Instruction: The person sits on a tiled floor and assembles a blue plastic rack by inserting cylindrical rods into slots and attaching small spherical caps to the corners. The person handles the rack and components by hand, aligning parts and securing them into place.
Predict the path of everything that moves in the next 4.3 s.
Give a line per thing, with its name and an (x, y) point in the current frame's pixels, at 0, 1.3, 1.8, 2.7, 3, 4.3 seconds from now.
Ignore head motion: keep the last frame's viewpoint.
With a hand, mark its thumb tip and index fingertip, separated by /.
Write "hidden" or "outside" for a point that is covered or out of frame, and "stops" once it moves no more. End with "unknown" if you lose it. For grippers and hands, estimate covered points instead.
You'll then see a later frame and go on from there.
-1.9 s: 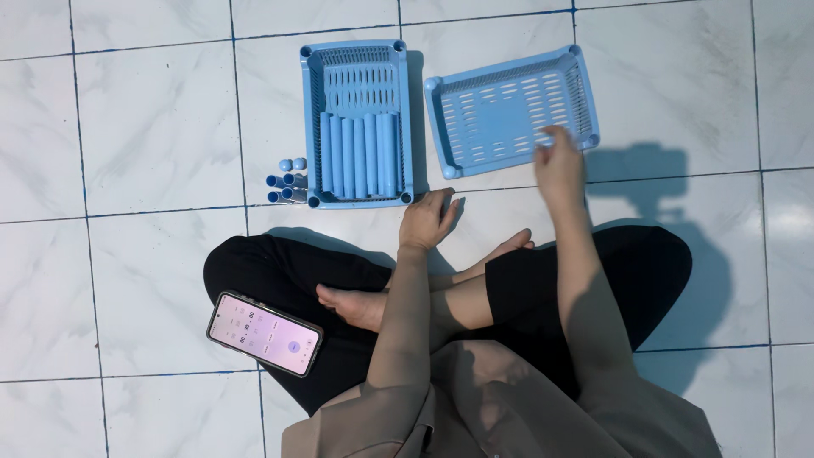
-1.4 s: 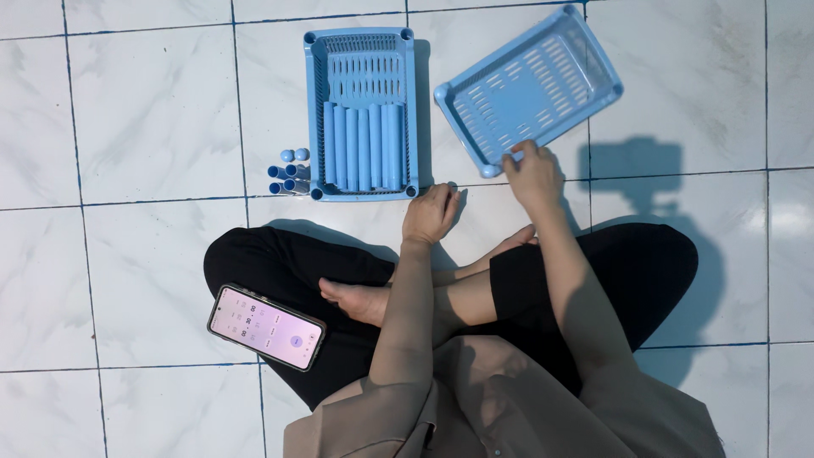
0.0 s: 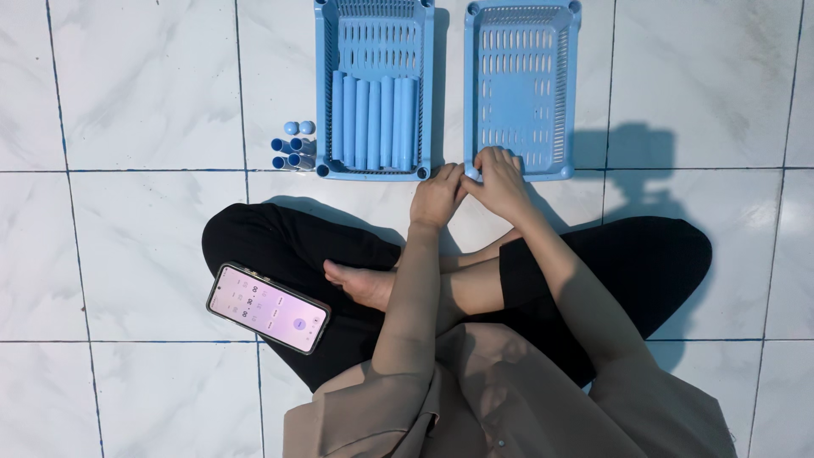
empty blue plastic basket tray: (520, 89) (535, 78) (535, 78) (535, 78) (535, 78) (539, 86)
small round blue cap: (472, 170) (420, 119) (301, 101) (315, 109) stops
small round blue cap: (567, 170) (567, 170) (567, 170) (567, 170) hidden (591, 163)
left hand: (466, 185)/(461, 170) (483, 179)/(475, 167) (490, 176)/(484, 164) (491, 183)/(486, 169) (493, 180)/(487, 166) (487, 177)/(478, 162)
right hand: (465, 180)/(479, 166) (431, 130)/(429, 113) (316, 107)/(298, 91) (335, 90)/(323, 75) (499, 121)/(487, 113) (578, 168)/(591, 156)

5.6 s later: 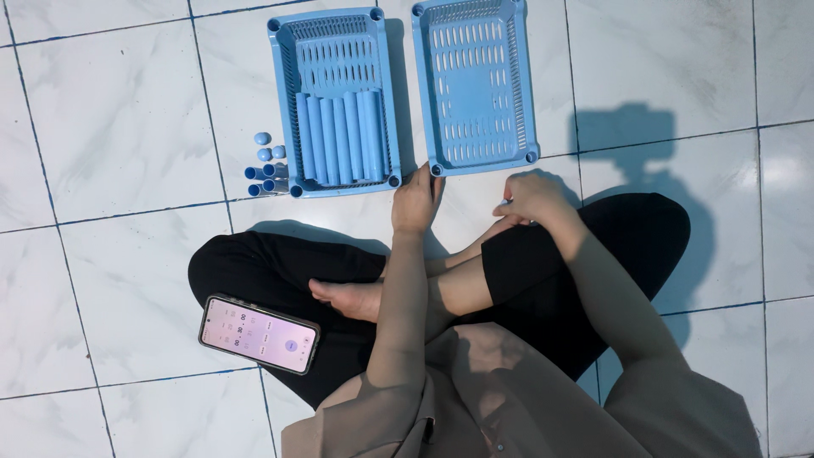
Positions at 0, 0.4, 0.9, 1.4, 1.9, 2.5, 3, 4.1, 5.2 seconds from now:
empty blue plastic basket tray: (474, 84) (480, 80) (501, 66) stops
small round blue cap: hidden hidden (368, 142) (208, 38) (208, 38) (208, 38) (238, 64) (284, 111) (287, 144)
left hand: (439, 177)/(429, 163) (444, 175)/(435, 162) (459, 173)/(450, 163) (470, 176)/(469, 171) (482, 181)/(476, 166) (473, 169)/(468, 154) (471, 166)/(463, 152) (477, 174)/(473, 168) (465, 176)/(457, 164)
right hand: (500, 212)/(513, 200) (511, 203)/(509, 197) (382, 147)/(379, 137) (278, 96)/(272, 99) (260, 77)/(228, 56) (263, 54)/(227, 6) (271, 73)/(265, 71) (295, 102)/(289, 103) (559, 138)/(576, 126)

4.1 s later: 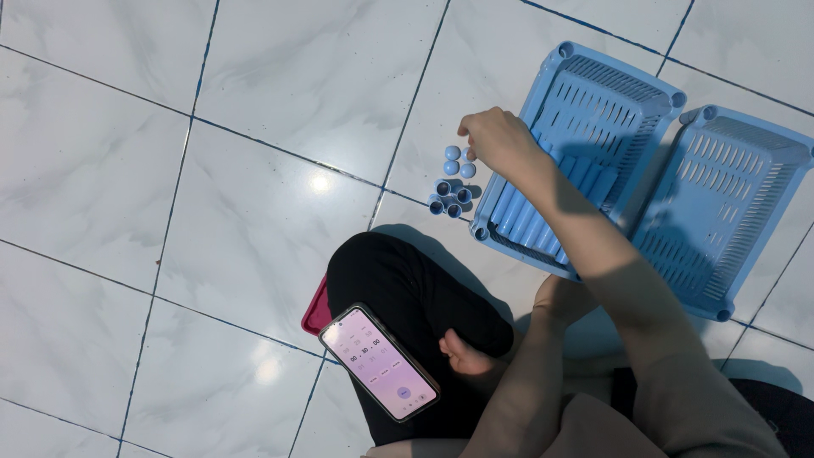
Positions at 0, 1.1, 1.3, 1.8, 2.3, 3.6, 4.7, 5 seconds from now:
empty blue plastic basket tray: (721, 210) (721, 210) (694, 237) (671, 216) (677, 224) (663, 228) (645, 218) (655, 224)
blue basket tray holding rods: (577, 160) (577, 160) (577, 160) (577, 160) (577, 160) (579, 199) (672, 235) (665, 229)
small round blue cap: (469, 154) (451, 190) stops
left hand: (598, 284)/(594, 273) (601, 296)/(598, 278) (596, 299)/(592, 281) (581, 309)/(582, 276) (509, 285)/(498, 273) (527, 301)/(515, 301) (631, 330)/(612, 329) (625, 324)/(606, 324)
right hand: (475, 139)/(465, 133) (704, 296)/(725, 290) (683, 294)/(706, 287) (674, 289)/(686, 279) (676, 296)/(687, 285) (657, 296)/(680, 281) (671, 285)/(644, 274) (701, 290)/(655, 277)

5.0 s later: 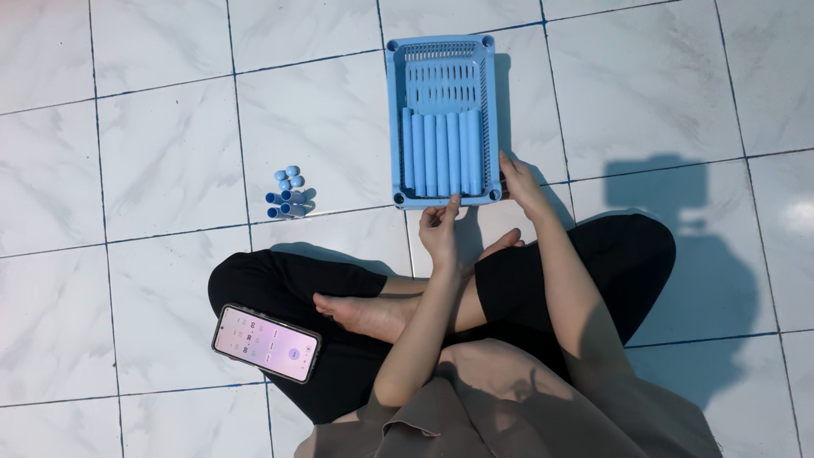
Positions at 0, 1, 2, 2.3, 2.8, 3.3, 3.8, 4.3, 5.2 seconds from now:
empty blue plastic basket tray: (445, 125) (446, 126) (447, 125) (452, 121) (476, 111) (477, 109) (468, 149) stops
blue basket tray holding rods: (443, 121) (444, 121) (444, 121) (452, 118) (478, 106) (482, 103) (468, 144) stops
left hand: (453, 197)/(448, 207) (446, 196)/(445, 211) (398, 197)/(399, 200) (414, 193)/(418, 197) (437, 194)/(452, 190) (442, 193)/(461, 188) (378, 194)/(372, 191) (382, 182)/(383, 184) (385, 185)/(388, 182)
right hand: (502, 149)/(490, 166) (491, 156)/(490, 167) (490, 158)/(495, 167) (516, 142)/(509, 149) (538, 143)/(537, 150) (531, 148)/(523, 154) (537, 145)/(530, 148) (539, 152)/(551, 157) (539, 147)/(535, 154)

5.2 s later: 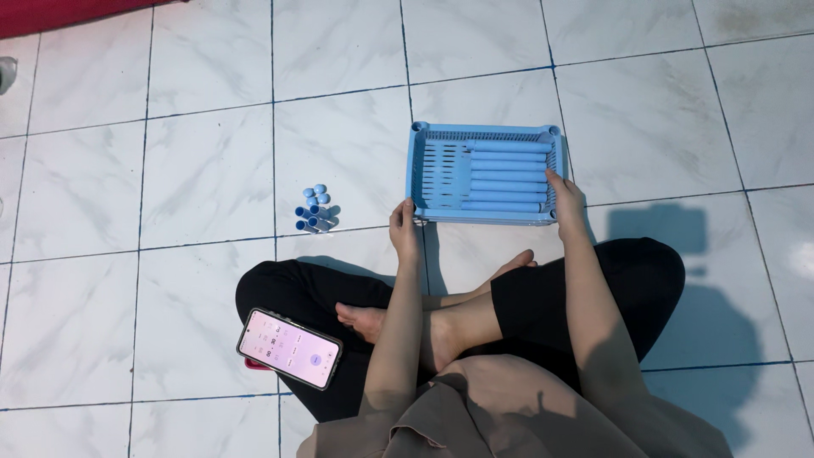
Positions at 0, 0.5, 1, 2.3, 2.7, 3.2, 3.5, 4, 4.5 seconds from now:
empty blue plastic basket tray: (487, 177) (487, 178) (486, 177) (478, 180) (473, 181) (456, 163) (426, 151) (407, 160) (412, 162)
blue basket tray holding rods: (485, 172) (484, 173) (484, 172) (477, 165) (474, 165) (460, 151) (424, 149) (407, 157) (412, 159)
left hand: (406, 202)/(408, 202) (406, 201)/(409, 205) (406, 201)/(410, 204) (380, 209)/(400, 198) (379, 209)/(389, 195) (406, 202)/(401, 195) (398, 204)/(395, 198) (380, 209)/(367, 204) (380, 209)/(369, 207)
right hand: (549, 171)/(545, 180) (548, 171)/(545, 180) (548, 171)/(546, 179) (559, 163)/(547, 167) (552, 167)/(539, 169) (523, 181)/(510, 186) (466, 212)/(458, 214) (434, 254)/(426, 238) (479, 209)/(472, 205)

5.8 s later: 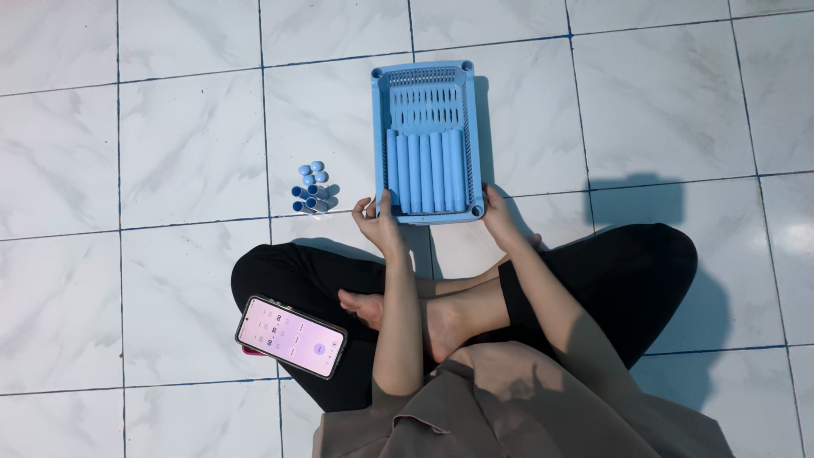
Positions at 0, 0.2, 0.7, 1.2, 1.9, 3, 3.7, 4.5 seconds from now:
empty blue plastic basket tray: (427, 144) (435, 140) (454, 136) (466, 133) (471, 133) (501, 150) (496, 175) (529, 163)
blue basket tray holding rods: (427, 141) (433, 137) (466, 128) (486, 122) (490, 120) (508, 137) (501, 159) (551, 153)
left hand: (385, 192)/(369, 197) (375, 192)/(373, 189) (413, 200)/(412, 177) (482, 216)/(453, 178) (484, 216)/(464, 194) (423, 183)/(394, 170) (429, 185)/(408, 175) (486, 212)/(473, 189)
right hand: (474, 195)/(473, 180) (482, 193)/(481, 182) (469, 222)/(493, 168) (487, 211)/(495, 194) (492, 202)/(509, 187) (543, 215)/(546, 205) (595, 212)/(576, 195) (473, 216)/(508, 200)

